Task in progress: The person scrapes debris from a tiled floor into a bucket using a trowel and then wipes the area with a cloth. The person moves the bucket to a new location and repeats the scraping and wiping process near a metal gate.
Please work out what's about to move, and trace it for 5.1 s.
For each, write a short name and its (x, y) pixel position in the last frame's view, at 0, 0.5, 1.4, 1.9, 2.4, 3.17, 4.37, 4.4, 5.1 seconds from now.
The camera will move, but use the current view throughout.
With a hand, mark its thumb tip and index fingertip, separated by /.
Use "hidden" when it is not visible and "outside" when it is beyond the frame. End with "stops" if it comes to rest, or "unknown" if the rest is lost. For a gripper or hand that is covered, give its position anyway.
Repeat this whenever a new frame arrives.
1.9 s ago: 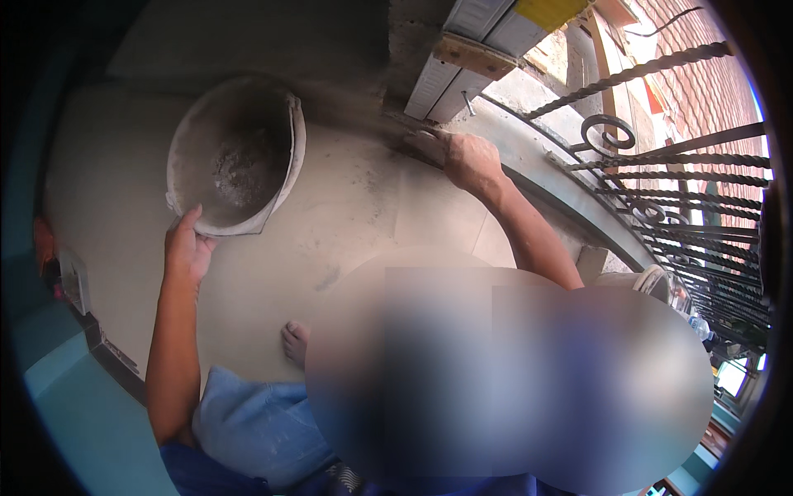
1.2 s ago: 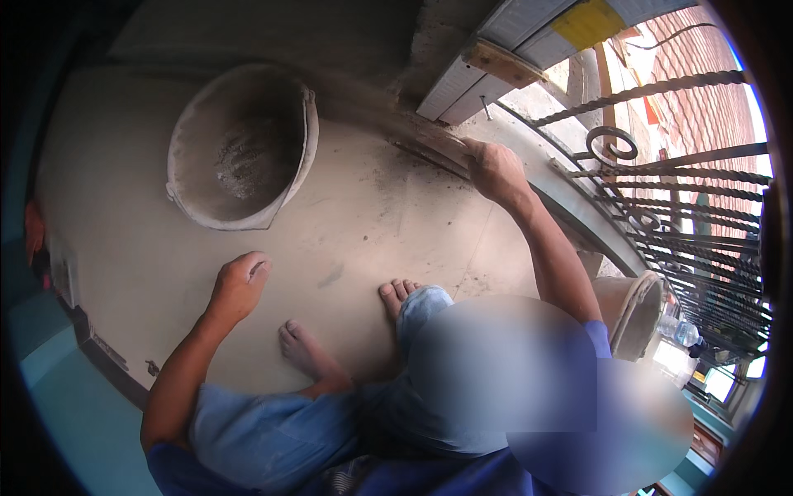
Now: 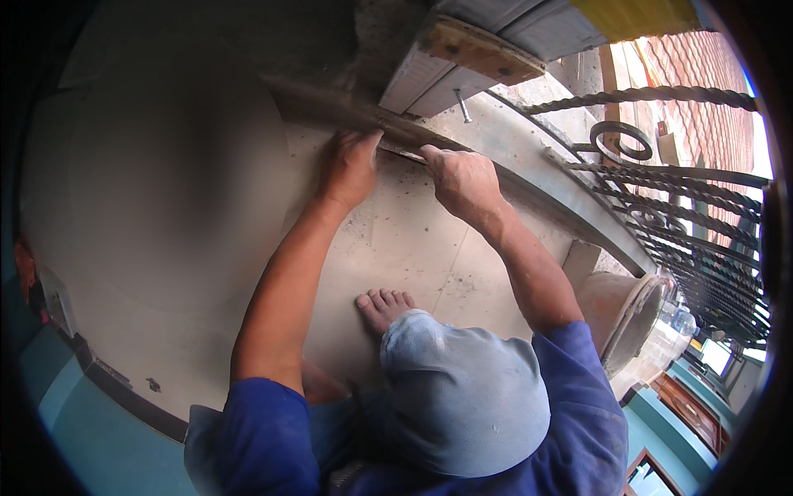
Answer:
flat reddish scraper trowel: (409, 154) (414, 144) (485, 195) (422, 204) (521, 248) (517, 288) (453, 205) (460, 209) (405, 197)
left hand: (368, 150)/(376, 133) (367, 156)/(378, 144) (356, 170)/(343, 139) (357, 215)/(350, 180) (287, 220)/(275, 186) (298, 266)/(288, 224) (318, 153)/(295, 130) (322, 153)/(301, 129) (352, 290)/(335, 245)
right hand: (446, 168)/(435, 162) (444, 154)/(432, 146) (499, 206)/(496, 187) (439, 197)/(441, 182) (526, 259)/(529, 245) (528, 296)/(528, 281) (463, 198)/(460, 190) (469, 203)/(466, 193) (421, 180)/(417, 169)

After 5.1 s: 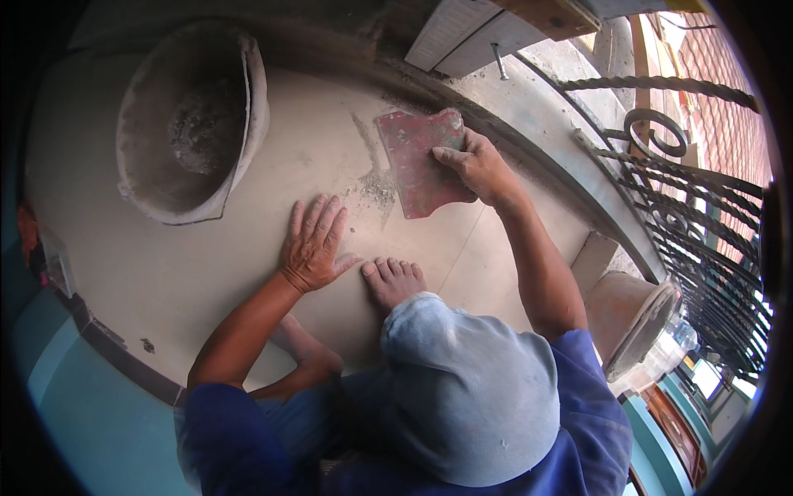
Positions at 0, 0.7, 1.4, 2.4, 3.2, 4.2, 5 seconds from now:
gray bucket with wire handle: (192, 124) (192, 124) (192, 124) (192, 124) (192, 124) (192, 124) (248, 105)
flat reddish scraper trowel: (424, 162) (462, 209) (408, 174) (379, 95) (464, 176) (395, 177) (256, 82)
left hand: (358, 257)/(345, 207) (377, 161)/(354, 116) (424, 192)/(389, 135) (142, 152)/(135, 90) (325, 231)/(299, 188) (412, 221)/(353, 162) (184, 154)/(188, 146)
right hand: (442, 146)/(439, 135) (480, 205)/(477, 194) (406, 178)/(406, 163) (405, 117)/(389, 98) (476, 167)/(471, 155) (390, 196)/(389, 182) (276, 66)/(271, 45)

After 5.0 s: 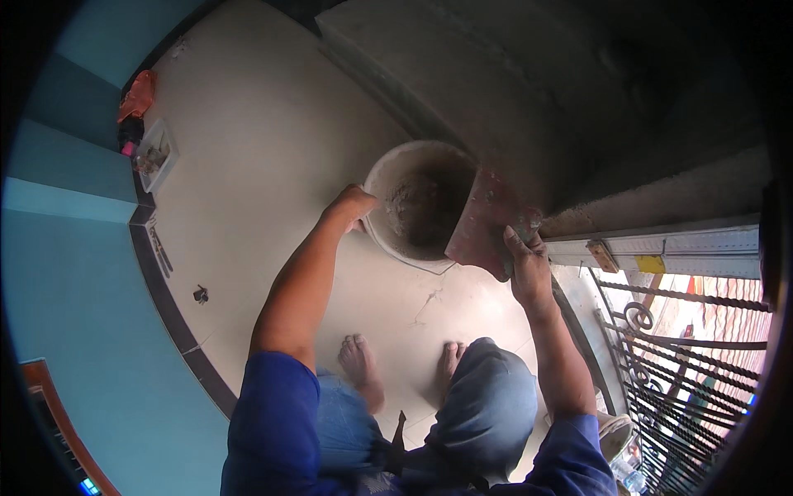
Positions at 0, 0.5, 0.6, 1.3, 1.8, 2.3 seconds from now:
gray bucket with wire handle: (423, 201) (341, 288) (294, 307) (151, 189) (149, 123) (151, 92)
flat reddish scraper trowel: (492, 223) (566, 319) (583, 366) (417, 3) outside outside
left hand: (381, 204)/(376, 198) (279, 333)/(279, 322) (231, 362)/(236, 354) (114, 191)/(130, 207) (118, 115)/(133, 121) (134, 65)/(145, 71)
right hand: (509, 227)/(505, 210) (579, 332)/(578, 337) (593, 364)/(592, 374) outside/(419, 5) outside outside

